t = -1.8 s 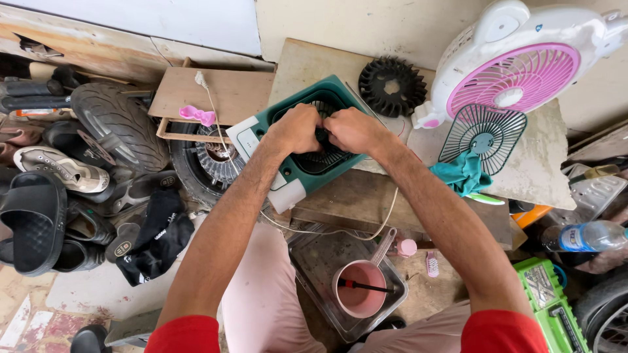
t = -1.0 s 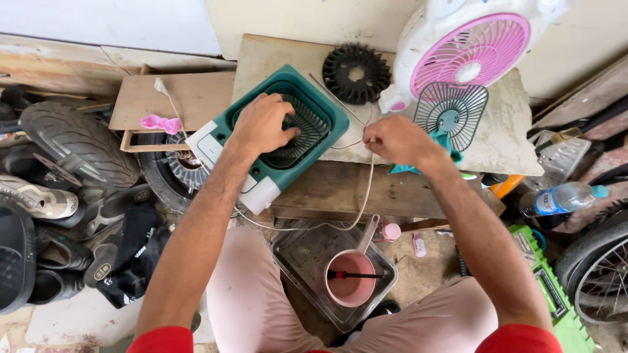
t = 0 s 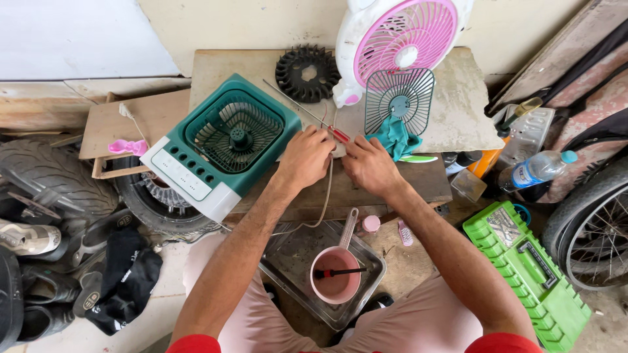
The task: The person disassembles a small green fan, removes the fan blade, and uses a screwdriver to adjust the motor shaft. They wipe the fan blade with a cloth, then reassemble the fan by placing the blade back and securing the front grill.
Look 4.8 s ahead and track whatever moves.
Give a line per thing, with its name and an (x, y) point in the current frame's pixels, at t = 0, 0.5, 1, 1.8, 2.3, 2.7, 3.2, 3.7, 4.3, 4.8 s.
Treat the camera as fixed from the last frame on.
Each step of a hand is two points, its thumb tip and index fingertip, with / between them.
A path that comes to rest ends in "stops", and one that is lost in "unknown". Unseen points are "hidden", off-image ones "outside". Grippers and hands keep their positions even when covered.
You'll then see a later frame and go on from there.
green and white fan body: (222, 145) (222, 145) (222, 145) (222, 145) (221, 157) (221, 159) (224, 161) stops
left hand: (327, 157)/(329, 149) (335, 161)/(334, 154) (336, 161)/(337, 154) (328, 153)/(322, 152) (243, 150)/(238, 120) (238, 160)/(232, 143) (240, 163)/(231, 148) (241, 163)/(238, 141) stops
right hand: (350, 166)/(353, 165) (343, 167)/(347, 155) (344, 165)/(347, 154) (335, 151)/(336, 146) (272, 124)/(271, 122) (248, 136)/(245, 137) (252, 140)/(249, 140) (250, 134)/(247, 135) (250, 138)/(249, 139) (250, 143)/(248, 140)

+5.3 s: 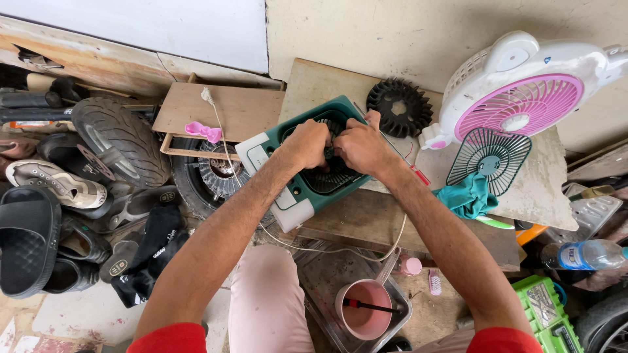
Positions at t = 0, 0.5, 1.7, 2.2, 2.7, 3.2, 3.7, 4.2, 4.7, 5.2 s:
green and white fan body: (306, 162) (305, 161) (307, 161) (308, 161) (318, 162) (323, 158) (328, 167) stops
red-handled screwdriver: (396, 151) (396, 151) (396, 151) (396, 151) (396, 151) (410, 145) (523, 130) (418, 95) (379, 89) (381, 93)
left hand: (324, 171)/(326, 149) (325, 171)/(327, 148) (325, 170)/(324, 149) (325, 169)/(323, 149) (338, 162)/(339, 139) (392, 168)/(393, 153) (414, 119)/(426, 90) (373, 116)/(375, 109) (352, 140)/(352, 134) (353, 140)/(352, 135)
right hand: (342, 153)/(342, 154) (343, 156)/(339, 154) (347, 150)/(339, 149) (347, 150)/(344, 153) (399, 139)/(401, 140) (424, 172)/(424, 160) (506, 126)/(513, 108) (399, 82)/(395, 60) (369, 71)/(366, 56) (373, 73)/(370, 59)

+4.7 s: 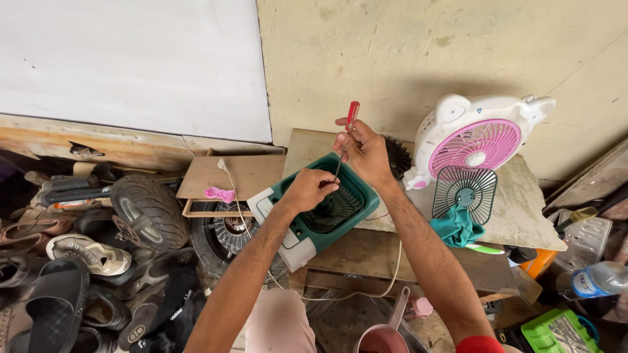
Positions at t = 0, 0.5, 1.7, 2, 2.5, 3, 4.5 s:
red-handled screwdriver: (344, 145) (347, 149) (351, 157) (348, 157) (344, 155) stops
left hand: (338, 188)/(337, 183) (339, 188)/(338, 185) (345, 186)/(344, 182) (345, 184)/(339, 184) (344, 177)/(347, 178) (349, 180)/(340, 179) (344, 183)/(339, 182)
right hand: (339, 134)/(336, 124) (342, 134)/(340, 125) (348, 120)/(362, 122) (354, 126)/(352, 115) (346, 123)/(351, 120) (341, 124)/(360, 128) (342, 127)/(340, 119)

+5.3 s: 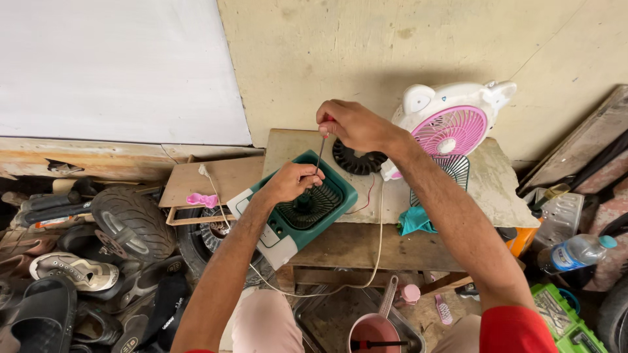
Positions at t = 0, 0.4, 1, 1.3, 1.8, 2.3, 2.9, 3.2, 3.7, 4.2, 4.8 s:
green and white fan body: (292, 208) (292, 208) (292, 208) (292, 208) (292, 208) (294, 205) (287, 200) (286, 193) (298, 185) (296, 178) (296, 192)
black round fan blade: (358, 155) (358, 155) (358, 155) (358, 155) (358, 155) (358, 155) (358, 155) (358, 155) (358, 155) (358, 155) (357, 142)
red-handled screwdriver: (321, 151) (315, 150) (313, 150) (322, 152) (322, 156) (321, 155) (353, 94) (371, 147) (347, 179) stops
left hand: (317, 179)/(320, 179) (314, 177)/(320, 179) (313, 177)/(319, 180) (314, 180)/(321, 182) (315, 180)/(319, 181) (302, 207)/(302, 190) (298, 201)/(291, 191) (297, 190)/(287, 183) (302, 172)/(288, 170) (298, 171)/(286, 169) (301, 188)/(288, 182)
right hand: (322, 126)/(324, 119) (303, 120)/(319, 123) (307, 120)/(304, 116) (309, 117)/(326, 123) (322, 121)/(332, 117) (316, 131)/(333, 131) (390, 95)/(383, 100) (378, 146)/(375, 146) (349, 182)/(349, 176) (348, 175)/(351, 165) (348, 166)/(353, 156)

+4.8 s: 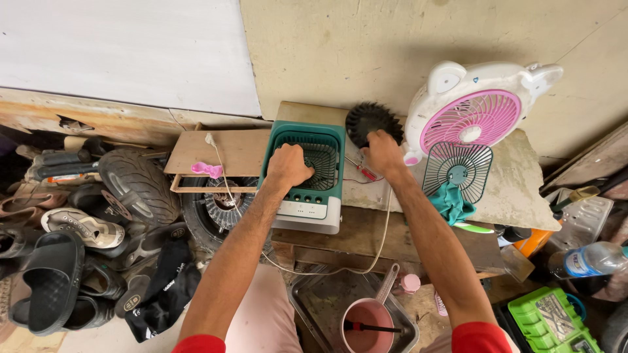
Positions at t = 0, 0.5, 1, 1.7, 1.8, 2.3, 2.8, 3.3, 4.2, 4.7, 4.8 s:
green and white fan body: (303, 176) (297, 177) (297, 177) (294, 177) (295, 177) (295, 175) (305, 165) (303, 149) stops
black round fan blade: (374, 126) (301, 141) (295, 155) (295, 157) (296, 158) (298, 158) (305, 152) stops
left hand: (310, 171)/(298, 163) (259, 125)/(258, 124) (274, 147)/(271, 146) (283, 146)/(281, 133) (284, 146)/(282, 134) (281, 140)/(262, 130) (289, 150)/(271, 131) (286, 153)/(252, 116) (259, 154)/(248, 120) (253, 147)/(252, 122) (251, 146)/(252, 121)
right hand: (362, 151)/(369, 140) (321, 174)/(316, 160) (317, 187)/(312, 176) (315, 148)/(317, 136) (318, 150)/(318, 139) (320, 145)/(325, 127) (337, 141)/(354, 113) (335, 143)/(359, 105) (299, 155)/(306, 149) (286, 163)/(303, 156) (286, 164)/(303, 157)

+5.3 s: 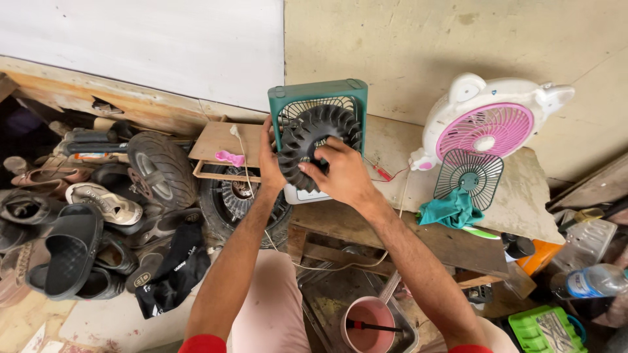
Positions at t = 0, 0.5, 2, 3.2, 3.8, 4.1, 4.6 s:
green and white fan body: (317, 140) (313, 162) (326, 175) stops
black round fan blade: (319, 148) (384, 143) (401, 157) (449, 188) (464, 184) (465, 194) (459, 172)
teal cloth: (450, 210) (450, 210) (435, 222) (471, 182) (516, 190) (492, 209) (532, 190)
left hand: (298, 146)/(272, 117) (290, 153)/(289, 148) (382, 147)/(393, 149) (435, 184)/(439, 172) (444, 177)/(446, 170) (456, 189)/(457, 181) (431, 164)/(435, 159)
right hand: (303, 168)/(319, 161) (375, 142)/(383, 154) (450, 227)/(440, 212) (479, 176)/(494, 165) (532, 181)/(527, 167) (502, 191)/(496, 178) (554, 179)/(556, 177)

